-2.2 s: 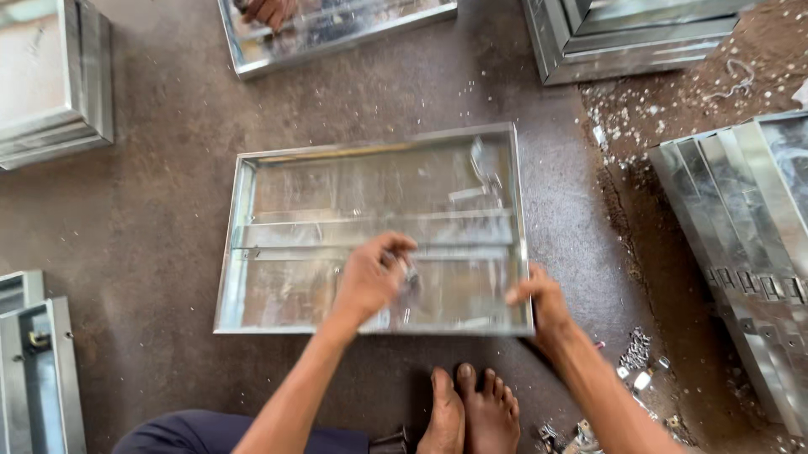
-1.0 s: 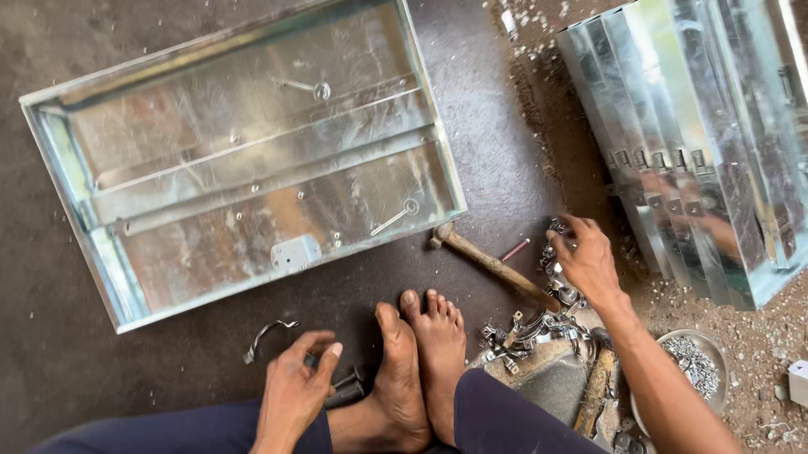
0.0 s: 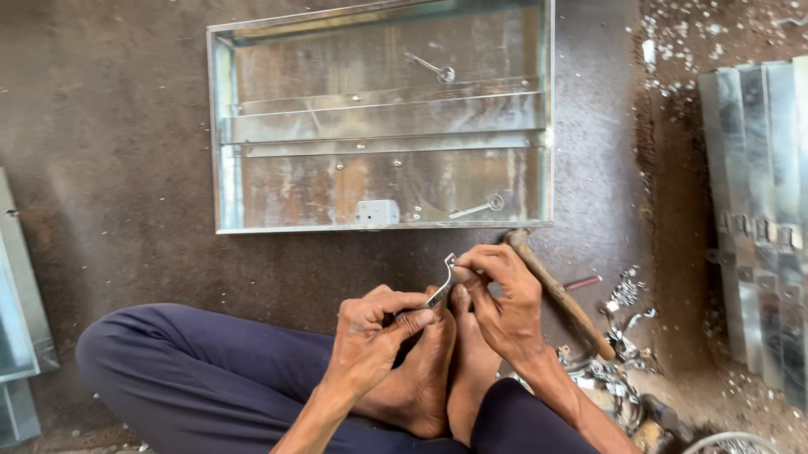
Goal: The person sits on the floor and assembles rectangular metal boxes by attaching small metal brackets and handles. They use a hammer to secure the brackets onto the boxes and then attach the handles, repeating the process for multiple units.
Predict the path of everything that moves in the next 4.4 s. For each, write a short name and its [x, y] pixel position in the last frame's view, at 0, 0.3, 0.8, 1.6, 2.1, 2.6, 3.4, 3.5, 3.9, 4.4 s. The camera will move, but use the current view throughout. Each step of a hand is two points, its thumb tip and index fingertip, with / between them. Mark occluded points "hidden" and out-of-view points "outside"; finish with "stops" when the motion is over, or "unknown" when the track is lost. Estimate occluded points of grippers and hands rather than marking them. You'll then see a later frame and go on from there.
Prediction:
shallow galvanized metal tray: [383, 120] [383, 120] [383, 120] [374, 124] outside [378, 6] [402, 121] [387, 119] [379, 105] [380, 107]
wooden-handled hammer: [558, 293] [558, 293] [558, 293] [558, 293] [558, 293] [558, 293] [558, 293] [554, 287] [574, 294] [477, 183]
curved metal handle: [443, 285] [442, 294] [466, 293] [438, 250] [364, 41] [384, 64] hidden hidden hidden hidden
left hand: [428, 317]/[429, 298] [427, 327]/[429, 311] [462, 209]/[469, 197] [324, 191]/[328, 178] [334, 41]/outside [306, 26]/outside [372, 245]/[442, 195] [380, 226]/[448, 186] [389, 207]/[450, 177] [379, 218]/[445, 186]
right hand: [461, 270]/[464, 258] [458, 276]/[463, 263] [508, 286]/[505, 273] [476, 250]/[474, 237] [400, 14]/[407, 1] [411, 58]/[443, 43] [477, 219]/[460, 213] [514, 259]/[532, 240] [582, 346]/[584, 317] [513, 246]/[518, 274]

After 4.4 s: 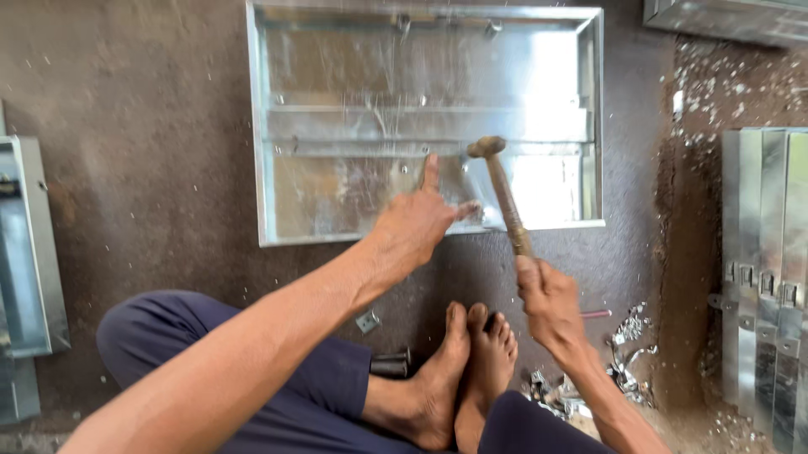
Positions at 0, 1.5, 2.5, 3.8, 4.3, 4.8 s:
shallow galvanized metal tray: [427, 126] [457, 36] [479, 25] [523, 168] [516, 143] [524, 148]
wooden-handled hammer: [508, 208] [586, 353] [586, 353] [586, 353] [566, 354] [522, 233]
left hand: [409, 232]/[476, 207] [446, 53]/outside [428, 54]/outside [452, 260]/[500, 220] [451, 245]/[507, 203] [443, 241]/[503, 208]
right hand: [533, 271]/[534, 298] [632, 278]/[638, 276] [417, 93]/[429, 76] [518, 246]/[509, 230] [579, 397]/[587, 385] [544, 296]/[541, 309]

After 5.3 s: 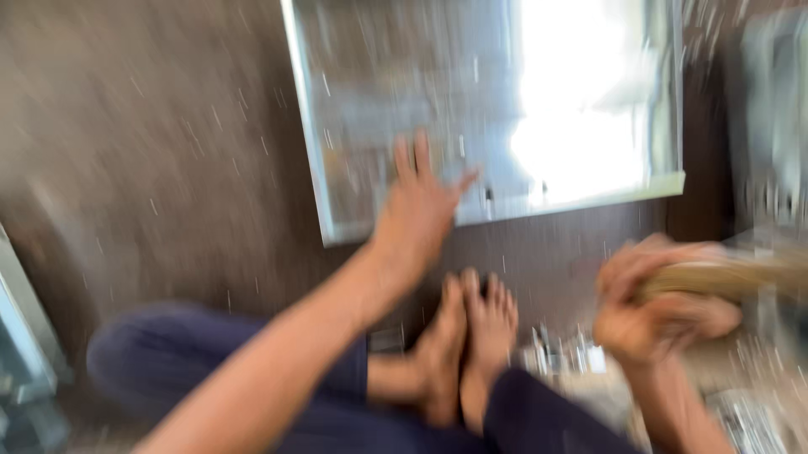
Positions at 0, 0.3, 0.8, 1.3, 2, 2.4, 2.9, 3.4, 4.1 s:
shallow galvanized metal tray: [490, 95] [484, 101] [399, 94] [387, 87] stops
wooden-handled hammer: [720, 277] [565, 274] [564, 327] stops
small square metal bracket: [359, 309] [359, 309] [359, 309] [366, 308] [430, 259] [458, 250] [458, 245] [457, 253] [462, 253]
left hand: [419, 221]/[482, 162] [421, 210]/[476, 154] [315, 174]/[359, 142] [368, 315]/[362, 298] [430, 262]/[433, 244] [452, 253]/[452, 233] [455, 256]/[452, 234] [461, 268]/[453, 243] [459, 270]/[456, 248]
right hand: [631, 271]/[595, 286] [565, 315]/[557, 311] [643, 276]/[649, 265] [659, 268]/[666, 262] [624, 248]/[629, 238] [581, 238]/[581, 231] [470, 261]/[473, 251] [473, 262]/[471, 252] [463, 266]/[462, 252]

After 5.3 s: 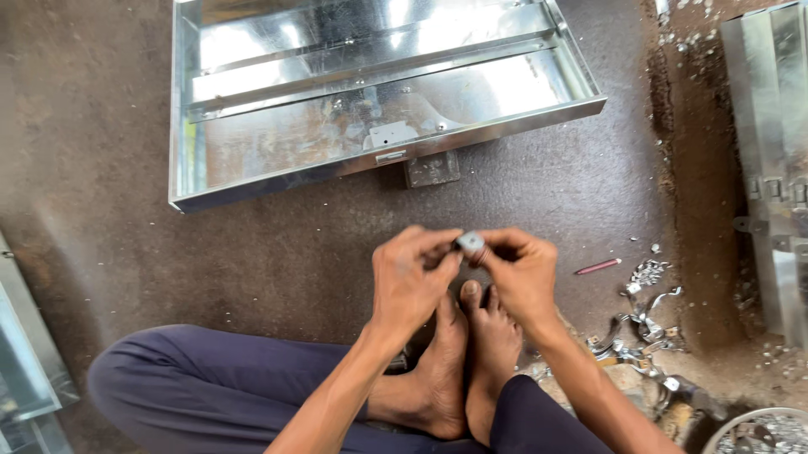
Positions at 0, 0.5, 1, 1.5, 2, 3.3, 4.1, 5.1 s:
shallow galvanized metal tray: [376, 82] [376, 82] [376, 82] [352, 67] [350, 73] [353, 85] [353, 93] [347, 73]
wooden-handled hammer: [572, 334] [572, 334] [572, 334] [572, 334] [572, 334] [483, 206] [486, 214] [568, 247]
small square metal bracket: [470, 242] [441, 167] [429, 170] [429, 170] hidden hidden hidden hidden
left hand: [453, 257]/[458, 235] [411, 189]/[439, 165] [252, 164]/[230, 145] [231, 145]/[224, 157] [252, 176]/[228, 157] [246, 175]/[224, 158] [247, 178]/[219, 161] [231, 159]/[227, 175]
right hand: [470, 245]/[469, 236] [583, 329]/[591, 315] [471, 225]/[482, 202] [568, 115]/[561, 113] [552, 162]/[555, 145] [521, 265]/[528, 274] [533, 252]/[539, 244] [562, 262]/[582, 237]

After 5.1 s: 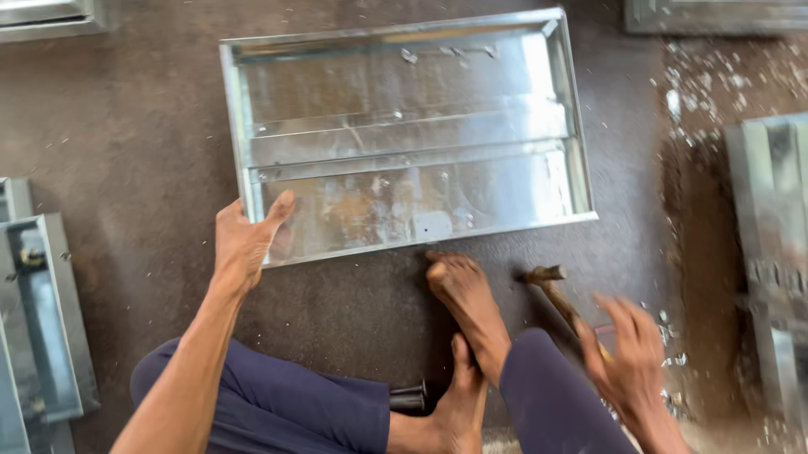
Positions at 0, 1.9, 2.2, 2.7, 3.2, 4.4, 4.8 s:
shallow galvanized metal tray: [404, 139] outside stops
shallow galvanized metal tray: hidden outside outside [488, 167] [436, 159] [425, 167] [425, 167]
curved metal handle: hidden hidden outside outside [479, 104] [487, 313] [487, 325]
left hand: [292, 200]/[282, 212] [378, 272]/[375, 261] [367, 271]/[364, 261] [564, 124]/[585, 69] [474, 96]/[494, 83] [472, 335]/[474, 322] [466, 334]/[464, 321]
right hand: [580, 324]/[599, 302] outside outside [600, 302]/[593, 275] [570, 210]/[556, 191] [551, 313]/[553, 299] [502, 309]/[505, 291]

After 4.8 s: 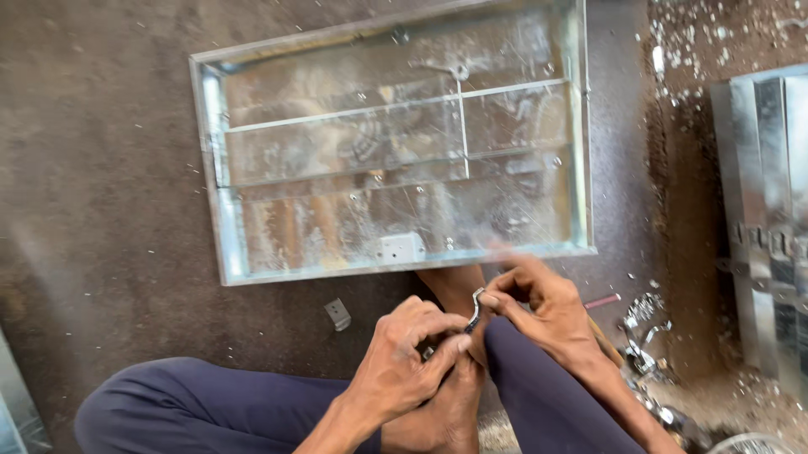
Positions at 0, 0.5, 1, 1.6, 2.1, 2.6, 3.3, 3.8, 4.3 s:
shallow galvanized metal tray: [398, 145] [391, 154] outside [409, 132] [415, 155] [391, 138] [394, 143] [379, 154] [348, 58]
wooden-handled hammer: [603, 343] [603, 343] [603, 343] [603, 343] [603, 343] [578, 316] [491, 247] [568, 337] [583, 354]
curved metal handle: [475, 313] [452, 274] [390, 49] [450, 205] hidden hidden hidden hidden [402, 95]
left hand: [457, 332]/[453, 317] [375, 253]/[354, 229] outside [369, 197]/[383, 180] [388, 281]/[456, 234] [395, 257]/[452, 215] [387, 259]/[453, 217] [391, 274]/[456, 226] [370, 68]/outside
right hand: [490, 296]/[492, 277] [505, 271]/[505, 259] outside [549, 167]/[483, 136] [493, 259]/[472, 232] [591, 348]/[598, 345] [524, 310]/[526, 314] [571, 371]/[575, 357] [639, 272]/[642, 262]

